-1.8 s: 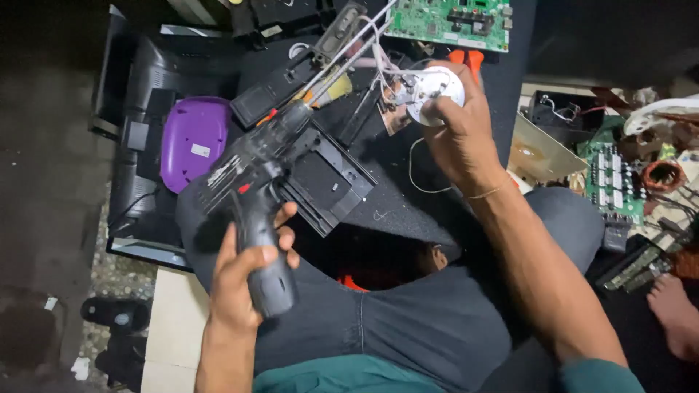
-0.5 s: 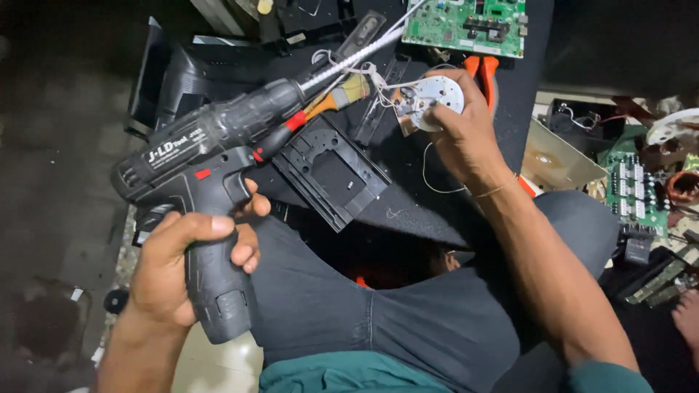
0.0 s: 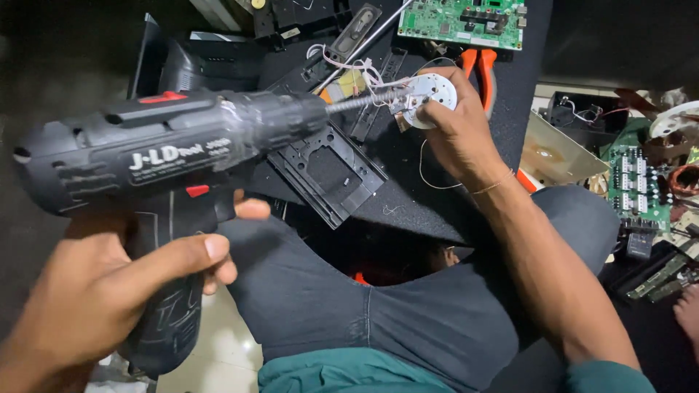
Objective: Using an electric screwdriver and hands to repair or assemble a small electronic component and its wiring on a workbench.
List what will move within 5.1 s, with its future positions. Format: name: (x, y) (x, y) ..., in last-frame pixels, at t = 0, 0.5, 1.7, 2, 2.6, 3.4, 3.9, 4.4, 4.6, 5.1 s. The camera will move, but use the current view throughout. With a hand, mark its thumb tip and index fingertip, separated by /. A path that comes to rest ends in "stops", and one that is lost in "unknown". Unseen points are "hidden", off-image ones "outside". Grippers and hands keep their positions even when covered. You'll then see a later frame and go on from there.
black cordless drill: (175, 158) (209, 137) (214, 133) (215, 130) (221, 128) (234, 127) (234, 132) (241, 134) (236, 138) (192, 136)
left hand: (219, 238)/(256, 212) (252, 230)/(264, 172) (257, 221)/(266, 173) (260, 217)/(273, 172) (263, 216)/(272, 170) (265, 216)/(275, 177) (264, 217)/(279, 184) (264, 217)/(277, 183) (264, 220)/(270, 190) (243, 219)/(255, 180)

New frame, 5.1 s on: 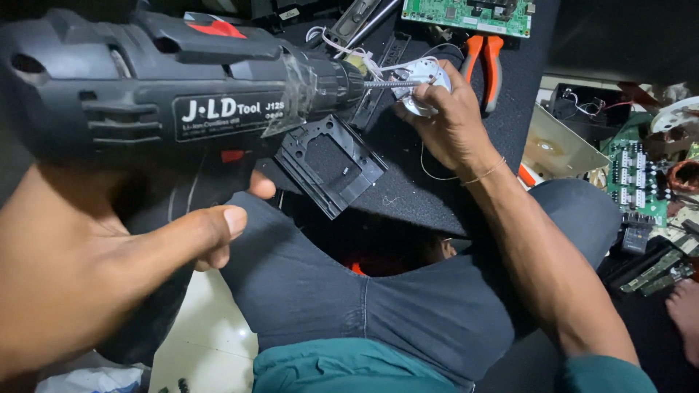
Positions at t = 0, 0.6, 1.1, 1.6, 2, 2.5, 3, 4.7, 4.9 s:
black cordless drill: (183, 115) (199, 120) (207, 125) (195, 132) (205, 137) (219, 133) (221, 102) hidden hidden
round silver motor with wires: (424, 86) (417, 89) (412, 96) (411, 97) (405, 100) stops
left hand: (238, 204)/(251, 164) (249, 204)/(259, 152) (245, 213)/(234, 131) (240, 215)/(238, 150) (243, 218)/(234, 137) (245, 212)/(253, 172) (244, 190)/(258, 146) unknown
right hand: (416, 89)/(423, 70) (408, 94)/(414, 75) (399, 103)/(405, 81) (398, 104)/(406, 82) (392, 109)/(400, 87) (387, 111)/(398, 96) (390, 114)/(400, 92) (401, 116)/(403, 80) (400, 116)/(402, 80)

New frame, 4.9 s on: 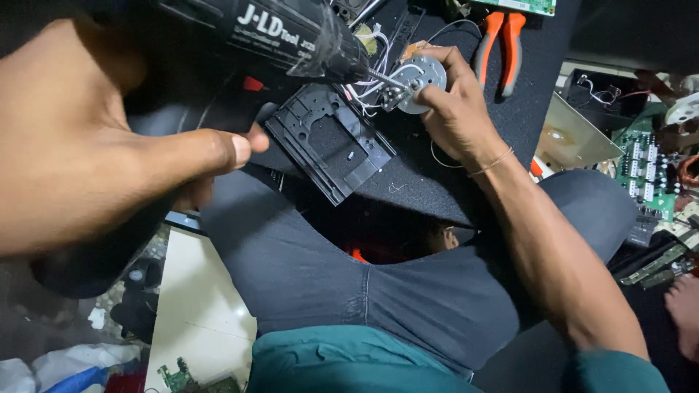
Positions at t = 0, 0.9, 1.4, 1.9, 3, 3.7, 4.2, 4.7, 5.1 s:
black cordless drill: hidden hidden (413, 77) (365, 58) (364, 46) (359, 48) (381, 50) (355, 54) (356, 55)
round silver motor with wires: (419, 84) (437, 86) (440, 88) stops
small metal bracket with wired switch: (391, 98) (417, 100) hidden hidden hidden hidden hidden hidden hidden
right hand: (416, 98)/(420, 58) (451, 57)/(425, 51) (435, 64)/(447, 83) (460, 42)/(438, 60) (461, 43)/(437, 56) (460, 43)/(438, 57) (462, 42)/(444, 63) (461, 43)/(436, 59) (461, 43)/(436, 60)

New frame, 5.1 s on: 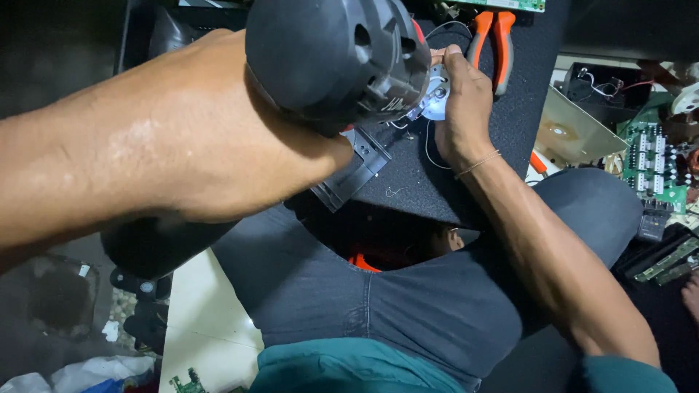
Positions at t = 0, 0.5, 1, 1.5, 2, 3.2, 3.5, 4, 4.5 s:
black cordless drill: (333, 71) (328, 68) (331, 71) (327, 72) (292, 134) (237, 165) (234, 166) (285, 142) (292, 131)
round silver motor with wires: (436, 93) (434, 93) (437, 94) (436, 94) (437, 93) (437, 95) (453, 84) (465, 82) (462, 84)
left hand: (325, 132)/(276, 146) (330, 132)/(283, 146) (322, 136)/(281, 142) (320, 139)/(280, 152) (327, 205)/(314, 172) (273, 194)/(297, 193) (278, 188)/(295, 183) (317, 154)/(327, 146) (312, 133)/(333, 136)
right hand: (450, 47)/(427, 65) (450, 48)/(425, 62) (451, 48)/(424, 63) (449, 49)/(427, 65) (454, 47)/(427, 64) (436, 50)/(433, 66) (455, 37)/(452, 50) (472, 30)/(464, 38) (466, 32)/(459, 40)

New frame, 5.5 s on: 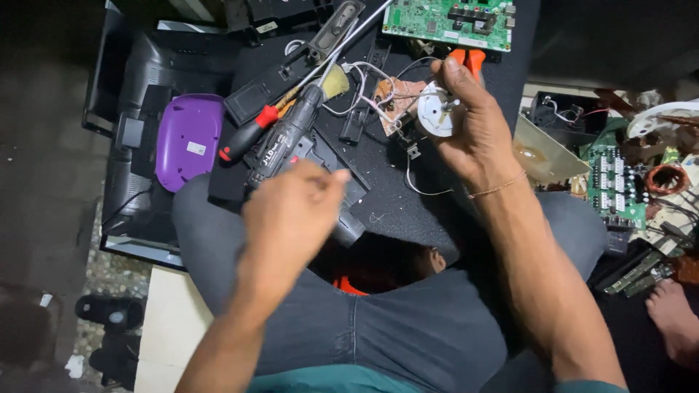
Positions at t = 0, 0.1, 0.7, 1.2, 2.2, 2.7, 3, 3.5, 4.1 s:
round silver motor with wires: (439, 110) (438, 109) (427, 127) (424, 136) (446, 103) (452, 94) (449, 87) (422, 83) (412, 104)
small metal bracket with wired switch: (413, 152) (413, 152) (414, 154) (413, 153) (412, 150) (410, 146) (412, 150) (382, 147) (363, 129)
left hand: (345, 176)/(333, 192) (381, 173)/(371, 174) (403, 104)/(409, 70) (387, 103)/(391, 94) (399, 159)/(402, 156) (408, 143)/(408, 144) (407, 141)/(408, 133) (373, 141)/(373, 132) (352, 140)/(346, 125)
right hand: (448, 64)/(447, 67) (447, 61)/(441, 65) (419, 80)/(415, 90) (406, 87)/(397, 107) (468, 62)/(441, 73) (468, 69)/(453, 73) (467, 94)/(450, 61) (406, 121)/(435, 37) (377, 125)/(406, 68)

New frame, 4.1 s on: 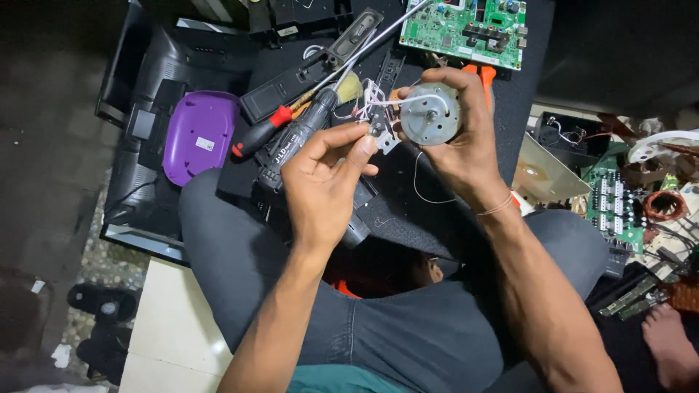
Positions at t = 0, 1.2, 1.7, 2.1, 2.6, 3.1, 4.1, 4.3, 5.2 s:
round silver motor with wires: (430, 114) (401, 136) (394, 154) (386, 157) (380, 170) (389, 162) (386, 148) (385, 148) (386, 153)
small metal bracket with wired switch: (382, 133) (372, 139) (348, 153) (349, 140) (351, 138) (357, 144) stops
left hand: (370, 144)/(366, 128) (360, 153)/(355, 140) (337, 160)/(330, 145) (341, 154)/(335, 141) (346, 152)/(340, 141) (348, 155)/(343, 144) stops
right hand: (395, 131)/(427, 78) (382, 156)/(399, 108) (395, 190)/(374, 124) (398, 185)/(369, 122) (383, 194)/(356, 155) (372, 177)/(377, 154) (366, 163)/(372, 139) (364, 160)/(370, 138) (364, 155)/(378, 136)

